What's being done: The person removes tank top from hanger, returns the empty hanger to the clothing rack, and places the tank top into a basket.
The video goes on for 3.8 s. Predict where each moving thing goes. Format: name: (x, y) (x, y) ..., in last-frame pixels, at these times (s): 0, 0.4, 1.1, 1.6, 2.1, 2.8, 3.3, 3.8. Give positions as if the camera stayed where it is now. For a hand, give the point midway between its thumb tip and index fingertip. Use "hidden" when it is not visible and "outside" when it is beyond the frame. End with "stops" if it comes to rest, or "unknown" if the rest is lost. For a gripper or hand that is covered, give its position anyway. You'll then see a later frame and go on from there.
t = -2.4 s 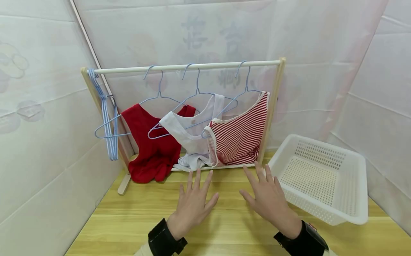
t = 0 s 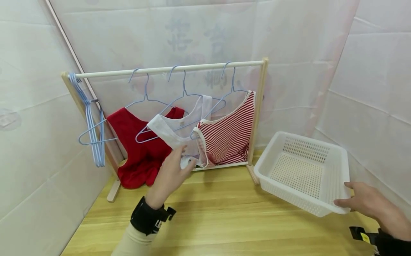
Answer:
light blue wire hanger: (230, 103) (230, 103) (231, 104) (236, 104) (239, 99) (237, 99) (234, 108) (227, 114)
left hand: (194, 154) (199, 130) (206, 123) (207, 122) (209, 114) (208, 111) (203, 121) (193, 132)

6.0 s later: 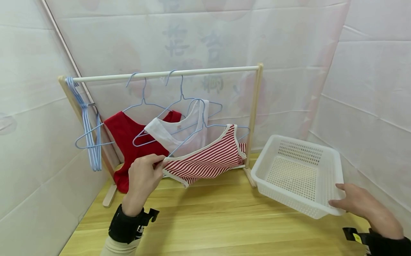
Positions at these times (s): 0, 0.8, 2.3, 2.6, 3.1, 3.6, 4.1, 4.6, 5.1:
red and white striped tank top: (207, 161) (207, 163) (209, 169) (209, 169) (208, 171) (207, 172) (208, 170) stops
light blue wire hanger: (207, 139) (208, 142) (214, 149) (214, 150) (216, 151) (216, 152) (218, 151) stops
left hand: (166, 161) (167, 162) (172, 166) (172, 166) (173, 167) (172, 167) (171, 168) (166, 168) (163, 169)

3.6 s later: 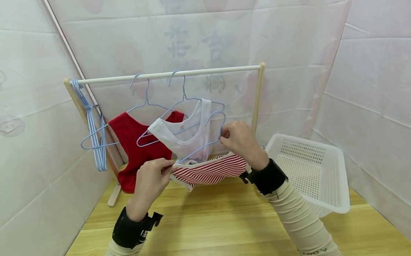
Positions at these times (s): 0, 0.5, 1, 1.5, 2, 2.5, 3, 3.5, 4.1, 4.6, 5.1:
red and white striped tank top: (211, 171) (211, 169) (209, 168) (208, 168) (208, 170) (209, 170) (213, 173) (215, 174) (216, 175) stops
light blue wire hanger: (219, 151) (221, 151) (223, 150) (223, 149) (224, 147) (223, 146) (219, 147) (215, 148) (211, 148) (209, 148) (204, 148)
left hand: (176, 167) (174, 168) (170, 168) (167, 169) (167, 170) (169, 171) (176, 173) (180, 175) (183, 176) (185, 177) (188, 179)
right hand: (224, 139) (228, 138) (232, 136) (234, 135) (236, 133) (236, 132) (233, 133) (229, 134) (225, 134) (223, 134) (220, 133)

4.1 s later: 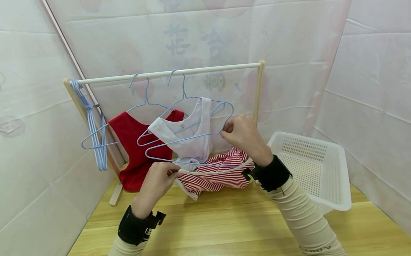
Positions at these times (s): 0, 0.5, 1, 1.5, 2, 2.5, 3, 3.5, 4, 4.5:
red and white striped tank top: (216, 174) (217, 174) (217, 175) (217, 176) (218, 177) (219, 178) (219, 180) (216, 186) stops
light blue wire hanger: (211, 147) (209, 147) (204, 147) (201, 146) (202, 146) (208, 145) (209, 144) (211, 142) (215, 136) (219, 131)
left hand: (183, 175) (185, 176) (188, 178) (188, 178) (189, 180) (188, 184) stops
right hand: (225, 133) (223, 132) (220, 132) (217, 132) (217, 131) (221, 129) (221, 128) (223, 126) (223, 119) (226, 113)

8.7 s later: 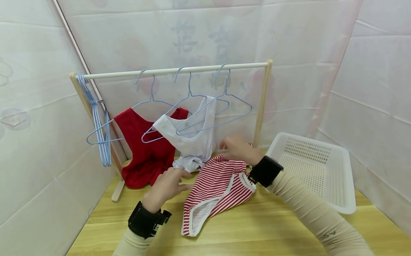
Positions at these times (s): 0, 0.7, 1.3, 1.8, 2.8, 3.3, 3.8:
red and white striped tank top: (218, 186) (218, 186) (217, 185) (219, 186) (222, 188) (222, 184) (223, 178)

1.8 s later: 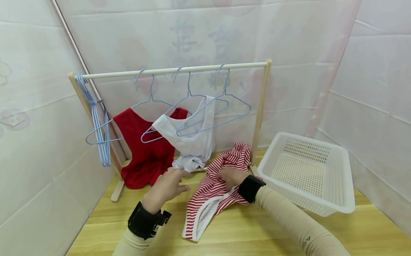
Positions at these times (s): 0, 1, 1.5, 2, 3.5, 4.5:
red and white striped tank top: (218, 186) (221, 188) (221, 184) (223, 178) (229, 154) (257, 141)
right hand: (228, 187) (232, 185) (229, 175) (228, 163) (238, 133) (271, 115)

